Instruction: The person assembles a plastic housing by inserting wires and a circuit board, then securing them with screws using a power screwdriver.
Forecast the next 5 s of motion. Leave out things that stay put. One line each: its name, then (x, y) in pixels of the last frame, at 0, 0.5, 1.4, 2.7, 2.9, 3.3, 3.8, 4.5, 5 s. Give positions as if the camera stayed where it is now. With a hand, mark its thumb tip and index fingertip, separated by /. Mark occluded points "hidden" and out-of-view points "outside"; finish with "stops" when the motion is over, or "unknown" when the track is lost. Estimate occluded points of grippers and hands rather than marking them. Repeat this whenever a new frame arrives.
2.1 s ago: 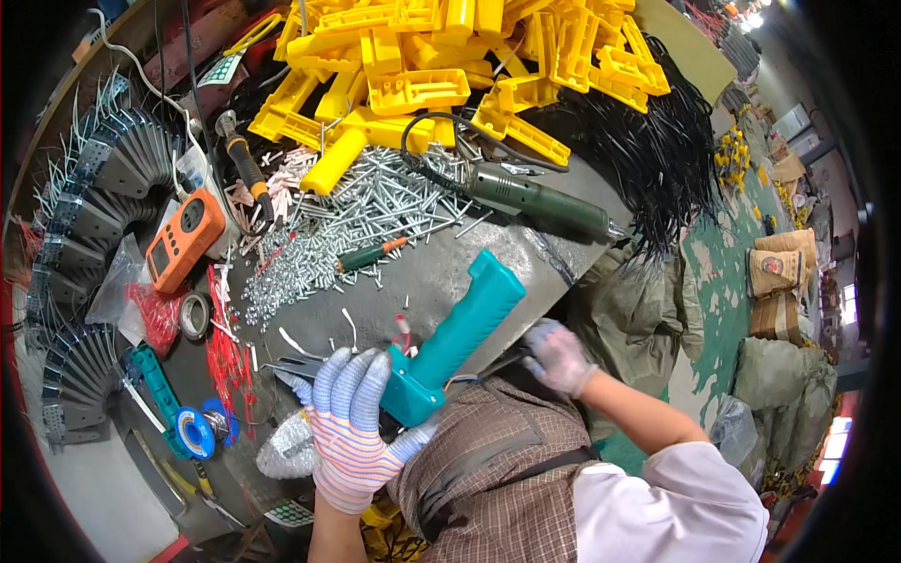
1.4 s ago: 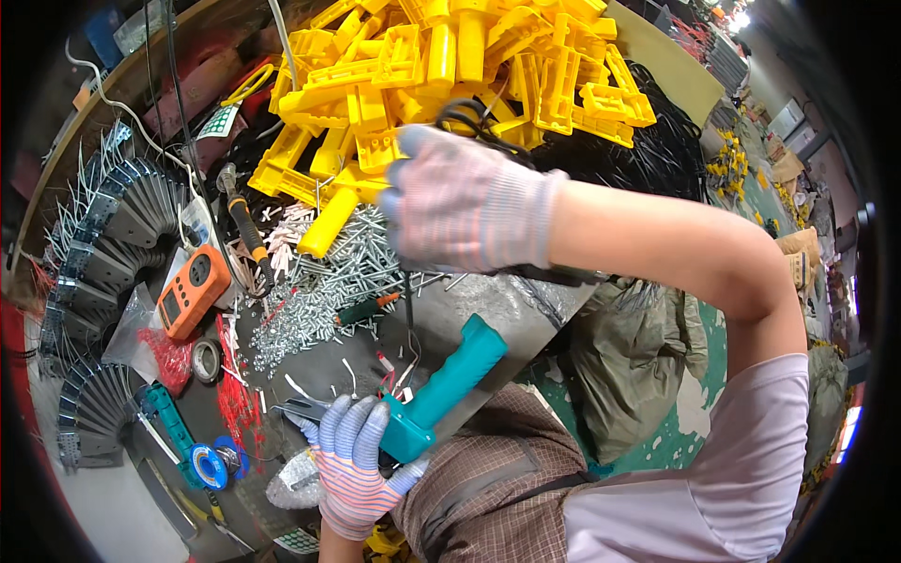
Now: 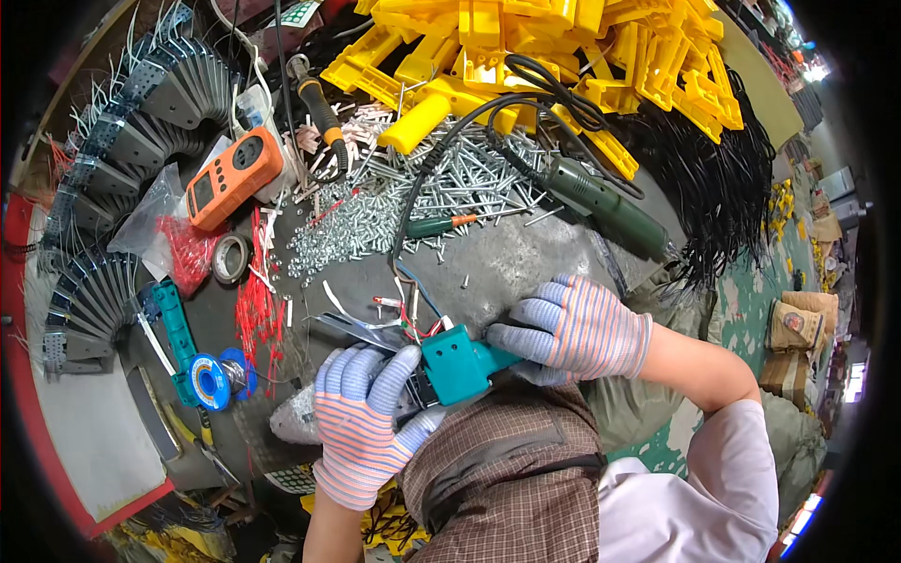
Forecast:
teal plastic handle housing: (489, 356) (507, 356) (484, 352) (480, 338) (477, 341) (476, 343) (477, 343) (481, 344) (488, 342)
dark green power screwdriver: (608, 210) (608, 210) (608, 210) (669, 275) (662, 286) (643, 293) (634, 298) (617, 295) (620, 299)
right hand: (526, 365)/(498, 334) (545, 372)/(518, 326) (516, 367)/(489, 327) (744, 228)/(652, 195) (735, 246)/(662, 209) (711, 260)/(651, 218) (692, 265)/(647, 231) (678, 254)/(626, 222) (679, 257)/(637, 236)

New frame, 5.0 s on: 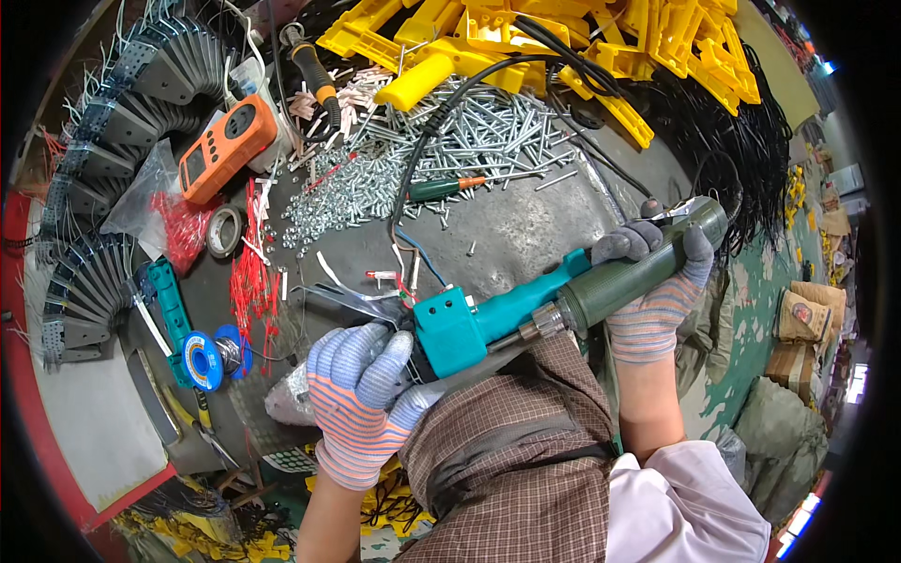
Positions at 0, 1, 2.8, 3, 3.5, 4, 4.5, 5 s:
teal plastic handle housing: (496, 315) (480, 321) (490, 319) (487, 312) (500, 325) (479, 295) (444, 343) (440, 351)
metal heating head with bubble wrap: (293, 396) (367, 365) (372, 355) (362, 363) (360, 357) (359, 377) (288, 415) (287, 415)
dark green power screwdriver: (638, 270) (650, 240) (615, 213) (650, 200) (630, 164) (649, 171) stops
left hand: (442, 391)/(406, 335) (408, 382)/(352, 333) (422, 373)/(357, 361) (406, 384)/(345, 343) (375, 409)/(342, 366) (382, 411)/(346, 392) (376, 315)/(369, 296) (388, 322)/(379, 308)
right hand: (700, 229)/(655, 204) (714, 204)/(661, 158) (665, 164)/(626, 149) (704, 142)/(657, 125) (655, 196)/(651, 143) (551, 278)/(539, 249) (427, 293)/(408, 264) (435, 351)/(426, 320)

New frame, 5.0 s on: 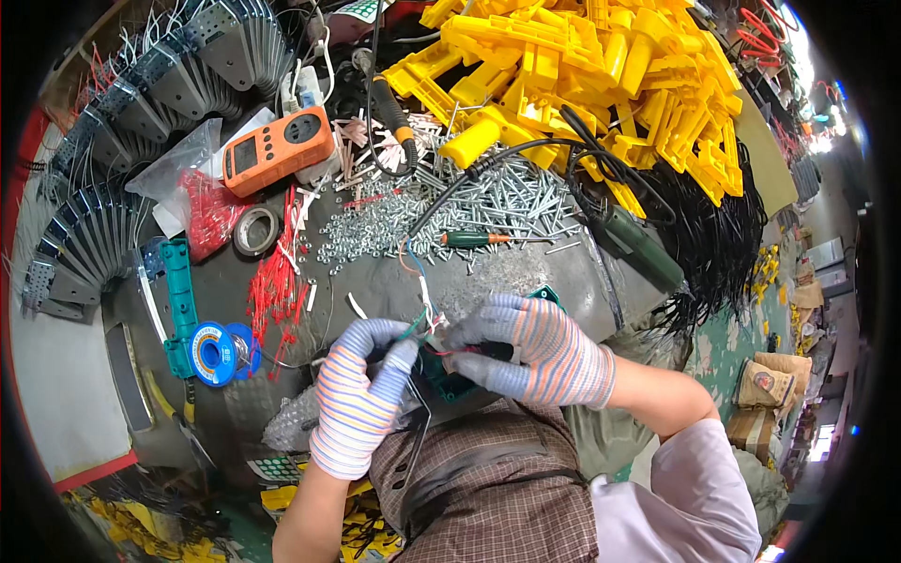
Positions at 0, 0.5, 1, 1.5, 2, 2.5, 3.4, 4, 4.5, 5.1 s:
teal plastic handle housing: (458, 377) (461, 377) (482, 352) (480, 326) (451, 364) (445, 365) (530, 307) (476, 359) (494, 330) (497, 326)
metal heating head with bubble wrap: (297, 421) (297, 421) (290, 420) (294, 425) (371, 398) (376, 393) (373, 393) (309, 413) stops
left hand: (410, 347)/(402, 334) (396, 342)/(392, 304) (420, 370)/(423, 350) (411, 381)/(402, 341) (405, 421)/(387, 363) (404, 421)/(384, 365) (404, 418)/(380, 366) (446, 341)/(428, 322) (472, 327)/(444, 309) (465, 365)/(441, 338)
right hand: (459, 375)/(452, 349) (453, 331)/(447, 312) (471, 377)/(441, 366) (467, 403)/(447, 397) (495, 399)/(475, 390) (488, 395)/(486, 385) (475, 396)/(478, 386) (483, 329)/(471, 303) (493, 383)/(493, 375) (490, 391)/(490, 374)

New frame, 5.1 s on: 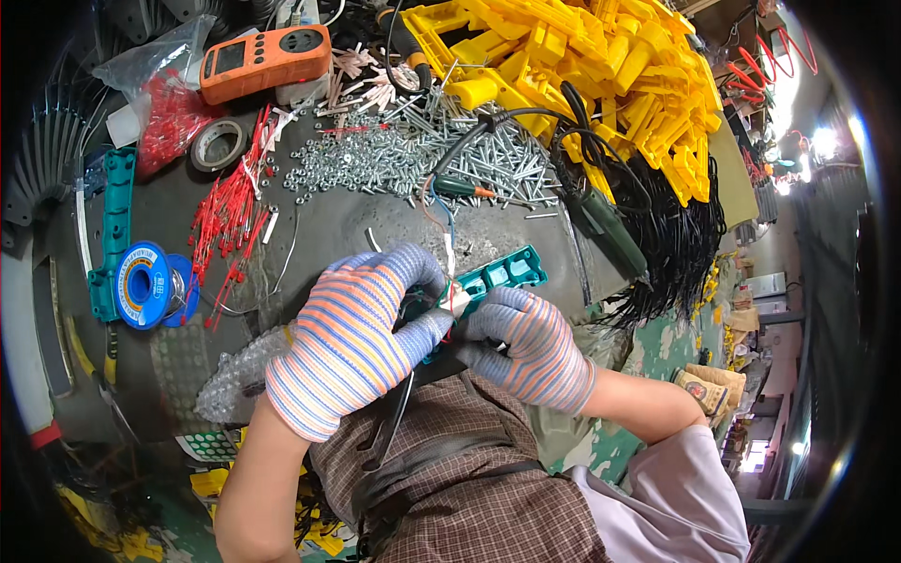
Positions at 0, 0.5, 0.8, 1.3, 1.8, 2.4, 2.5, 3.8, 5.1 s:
teal plastic handle housing: (481, 280) (485, 278) (489, 279) (488, 277) (450, 255) (469, 226) (467, 229) (474, 249) (487, 250)
metal heating head with bubble wrap: (245, 374) (245, 376) (247, 371) (245, 373) (347, 348) (424, 413) (418, 415) (431, 419) (443, 411)
left hand: (446, 321)/(419, 288) (447, 329)/(427, 303) (448, 330)/(429, 303) (430, 333)/(419, 301) (384, 378)/(352, 272) (467, 353)/(437, 280) (454, 351)/(428, 288) (463, 342)/(436, 303) (503, 340)/(454, 293)
right hand: (464, 356)/(466, 336) (466, 361)/(471, 339) (466, 362)/(473, 345) (454, 359)/(453, 333) (487, 369)/(477, 349) (508, 334)/(496, 299) (510, 327)/(502, 299) (528, 312)/(503, 273) (514, 311)/(503, 274)

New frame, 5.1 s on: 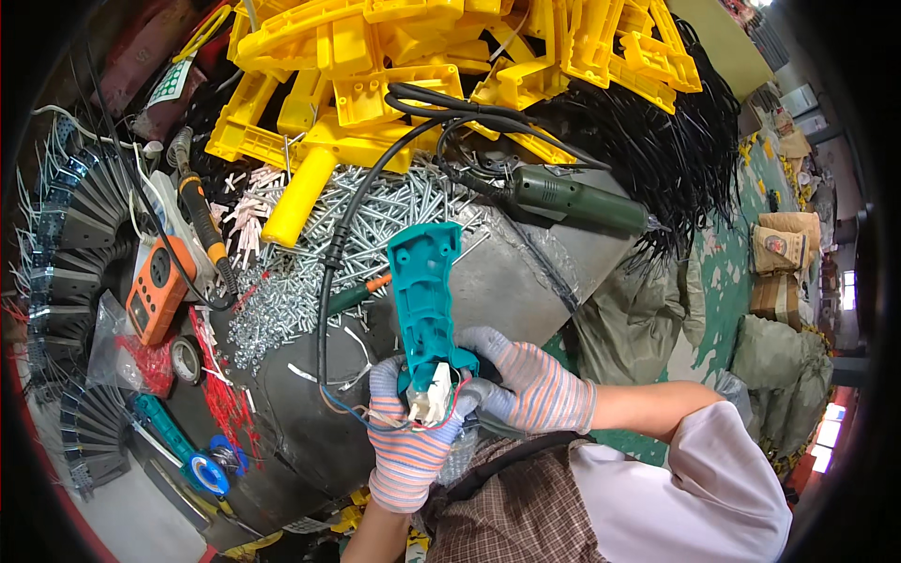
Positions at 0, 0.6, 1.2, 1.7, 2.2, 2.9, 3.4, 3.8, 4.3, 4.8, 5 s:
teal plastic handle housing: (427, 314) (426, 323) (405, 370) (402, 373) (402, 364) (400, 363) (396, 371) (387, 371) (383, 375) (432, 318) (437, 314)
metal heating head with bubble wrap: (458, 450) (419, 453) (291, 493) (298, 490) (291, 493) (289, 492) (291, 492) (290, 494) (297, 492) stops
black power cord: (429, 124) (429, 124) (405, 127) (436, 152) (420, 167) stops
left hand: (477, 393)/(421, 357) (438, 449)/(370, 409) (368, 456)/(340, 401) (409, 436)/(370, 400) (396, 450)/(365, 421) (390, 444)/(364, 419) (396, 439)/(357, 408) (383, 442)/(353, 405) (386, 431)/(358, 402) stops
right hand: (457, 389)/(449, 336) (433, 408)/(434, 368) (360, 320)/(315, 312) (449, 409)/(415, 395) (425, 429)/(403, 405) (428, 429)/(413, 412) (424, 431)/(407, 410) (418, 426)/(403, 409) (422, 423)/(402, 401) (385, 422)/(372, 377) (389, 413)/(378, 380)

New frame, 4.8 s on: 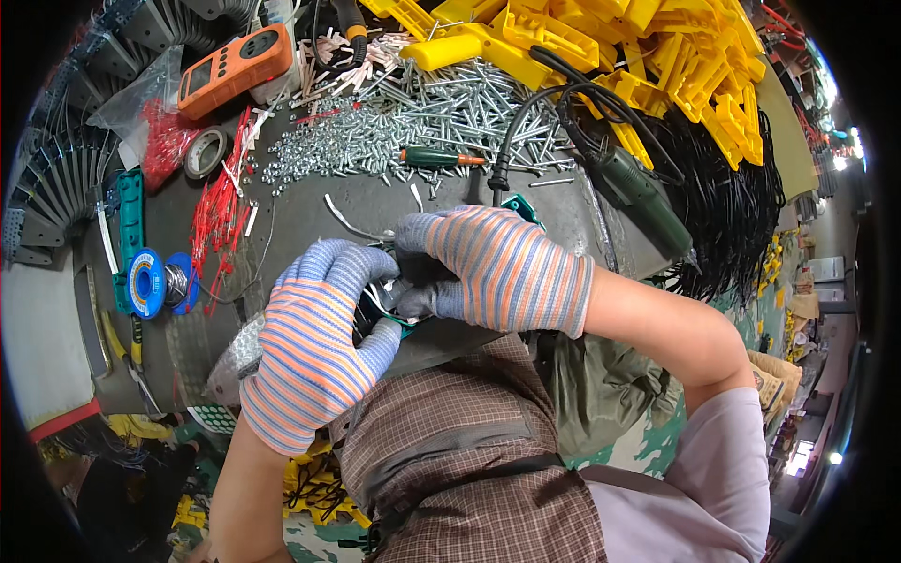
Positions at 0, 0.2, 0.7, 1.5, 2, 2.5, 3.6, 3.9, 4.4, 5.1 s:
teal plastic handle housing: (517, 210) (522, 209) (388, 253) (450, 251) (454, 256) (458, 251) (465, 263) (450, 268) (445, 277) (427, 293)
metal heating head with bubble wrap: (244, 353) (248, 346) (246, 355) (255, 353) (255, 357) (263, 358) (269, 352) (269, 349) (263, 352) (252, 354)
black power cord: (552, 90) (552, 90) (552, 90) (569, 91) (590, 107) (578, 111) stops
left hand: (391, 325)/(383, 270) (401, 320)/(391, 274) (393, 321)/(380, 292) (394, 323)/(400, 287) (412, 339)/(405, 294) (415, 331)/(401, 295) (420, 337)/(422, 295) (419, 332)/(420, 280) (416, 323)/(406, 289) (422, 324)/(385, 274)
right hand: (405, 306)/(413, 253) (412, 300)/(417, 260) (432, 294)/(418, 270) (529, 194)/(488, 164) (558, 209)/(557, 177) (556, 250)/(550, 220) (536, 261)/(513, 223) (476, 277)/(477, 253) (470, 272)/(450, 244) (456, 296)/(436, 277)

